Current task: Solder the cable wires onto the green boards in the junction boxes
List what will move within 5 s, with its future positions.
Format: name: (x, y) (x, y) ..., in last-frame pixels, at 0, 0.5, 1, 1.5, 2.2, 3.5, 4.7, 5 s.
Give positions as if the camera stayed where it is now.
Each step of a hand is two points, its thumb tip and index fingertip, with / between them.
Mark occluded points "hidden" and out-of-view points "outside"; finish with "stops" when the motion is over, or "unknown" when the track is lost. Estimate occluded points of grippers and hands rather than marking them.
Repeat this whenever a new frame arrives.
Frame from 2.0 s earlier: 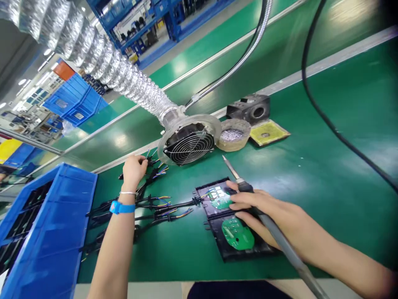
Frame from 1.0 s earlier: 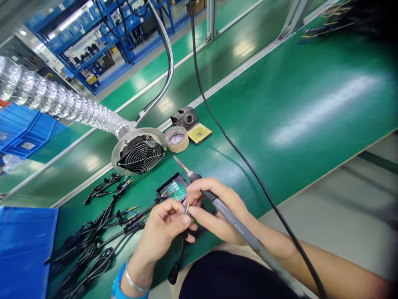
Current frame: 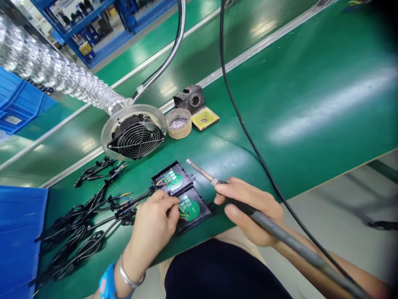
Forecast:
soldering iron: (256, 217) (246, 205) (244, 206) (257, 218) (237, 215) (242, 241) (234, 222) (234, 222)
left hand: (173, 204)/(181, 202) (174, 204)/(179, 201) (175, 202)/(179, 202) (174, 204)/(179, 202) (176, 205)/(182, 205) (176, 205)/(182, 205) (180, 210)/(186, 205) (180, 207)/(184, 209)
right hand: (228, 206)/(218, 190) (218, 206)/(202, 200) (219, 206)/(202, 201) (230, 215)/(211, 205) (213, 201)/(202, 193) (223, 229)/(207, 221) (212, 202)/(201, 197) (212, 202)/(200, 198)

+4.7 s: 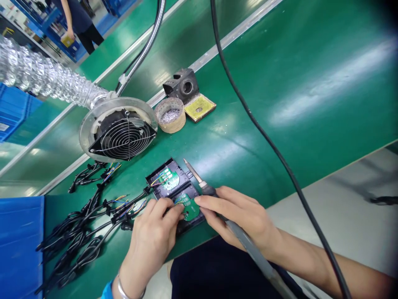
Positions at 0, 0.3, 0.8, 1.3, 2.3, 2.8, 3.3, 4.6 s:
soldering iron: (235, 228) (235, 229) (237, 229) (266, 221) (251, 244) (275, 241) (272, 222) (204, 225)
black junction box with green board and attached lead: (167, 179) (167, 179) (167, 179) (167, 179) (167, 179) (167, 179) (167, 179) (178, 184)
black junction box with green board: (188, 208) (187, 208) (189, 207) (191, 206) (191, 206) (191, 206) (191, 206) (188, 224)
short black cable with connector: (131, 226) (130, 229) (134, 240) (139, 244) (140, 241) (140, 243) (136, 249) (162, 224)
left hand: (177, 214)/(182, 207) (177, 210)/(180, 212) (181, 216)/(185, 212) (180, 209)/(184, 214) (180, 208)/(183, 214) (179, 208)/(183, 215) (180, 218)/(183, 213) (171, 238)/(171, 230)
right hand: (210, 205)/(197, 201) (210, 205)/(195, 203) (211, 204)/(196, 201) (233, 223)/(215, 214) (224, 228)/(210, 229) (241, 233)/(223, 227) (229, 204)/(212, 199) (192, 210)/(181, 204)

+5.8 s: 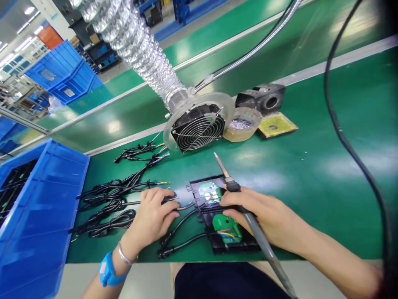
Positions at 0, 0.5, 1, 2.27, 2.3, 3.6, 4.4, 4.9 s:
soldering iron: hidden (283, 210) (272, 203) (264, 203) (265, 203) (326, 197) (304, 190) (273, 206)
long bundled black cable: (123, 220) (140, 215) stops
left hand: (173, 211)/(177, 205) (210, 194)/(210, 196) (220, 194)/(217, 204) (215, 187)/(219, 186) (216, 187)/(219, 186) (206, 179)/(203, 187) (208, 182)/(206, 191) (205, 182)/(203, 190)

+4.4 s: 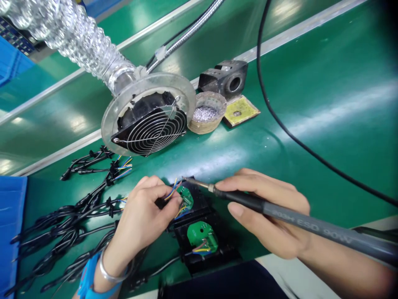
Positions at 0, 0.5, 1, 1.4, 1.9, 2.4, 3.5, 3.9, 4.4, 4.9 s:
soldering iron: (280, 213) (245, 227) (266, 223) (267, 215) (261, 213) (270, 225) (258, 236) (277, 233) (264, 234) (252, 249)
right hand: (231, 201)/(218, 191) (210, 203)/(198, 200) (225, 205)/(209, 194) (229, 211)/(213, 203) (226, 210)/(207, 203) (233, 214)/(213, 208) (225, 220)/(205, 217) (240, 216)/(221, 208) (230, 219)/(209, 212) (225, 227)/(206, 223)

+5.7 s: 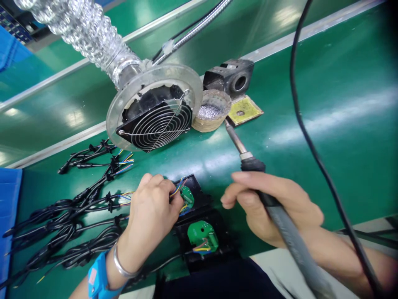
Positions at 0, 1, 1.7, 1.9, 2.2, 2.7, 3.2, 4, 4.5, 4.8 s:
soldering iron: hidden (235, 206) (237, 209) (241, 209) (238, 211) (233, 216) (291, 227) (268, 218) (307, 219) (284, 214)
long bundled black cable: (102, 243) (104, 250) (113, 244) (111, 243) (110, 242) (109, 245) (105, 238) (105, 236) (106, 236) (102, 240)
left hand: (174, 190)/(170, 201) (188, 191)/(195, 196) (187, 193)/(189, 195) (181, 191)/(181, 199) (180, 190)/(178, 198) (178, 192)/(180, 199) (177, 192)/(181, 201) (177, 192)/(178, 201) stops

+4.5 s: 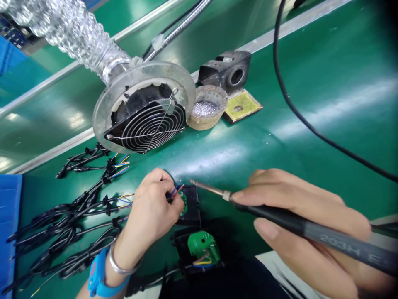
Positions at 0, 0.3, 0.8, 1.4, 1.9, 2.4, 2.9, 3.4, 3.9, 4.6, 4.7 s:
soldering iron: (305, 228) (280, 222) (216, 222) (216, 228) (215, 236) (284, 287) (257, 248) (256, 245) (252, 262) (239, 241) (231, 236)
black junction box with green board and attached lead: (185, 205) (185, 205) (185, 205) (185, 205) (180, 204) (178, 199) stops
long bundled black cable: (101, 243) (97, 247) (93, 256) (87, 262) (83, 259) (83, 259) (84, 257) (86, 253) (87, 252) (82, 257) (80, 258)
left hand: (174, 194)/(174, 205) (174, 195)/(174, 204) (175, 195)/(176, 203) (177, 196)/(181, 197) (172, 196)/(175, 202) (167, 192)/(172, 196) (167, 193)/(172, 197) (168, 192)/(172, 196) (168, 191)/(171, 196) (168, 197)/(176, 195) (167, 198)/(177, 197)
right hand: (255, 216)/(233, 203) (233, 197)/(227, 174) (193, 191)/(183, 189) (192, 196)/(184, 193) (196, 208)/(185, 202) (234, 243)/(209, 223) (221, 225)/(199, 215) (221, 223)/(199, 216) (222, 236)/(203, 226) (204, 210)/(194, 201) (197, 208)/(189, 200)

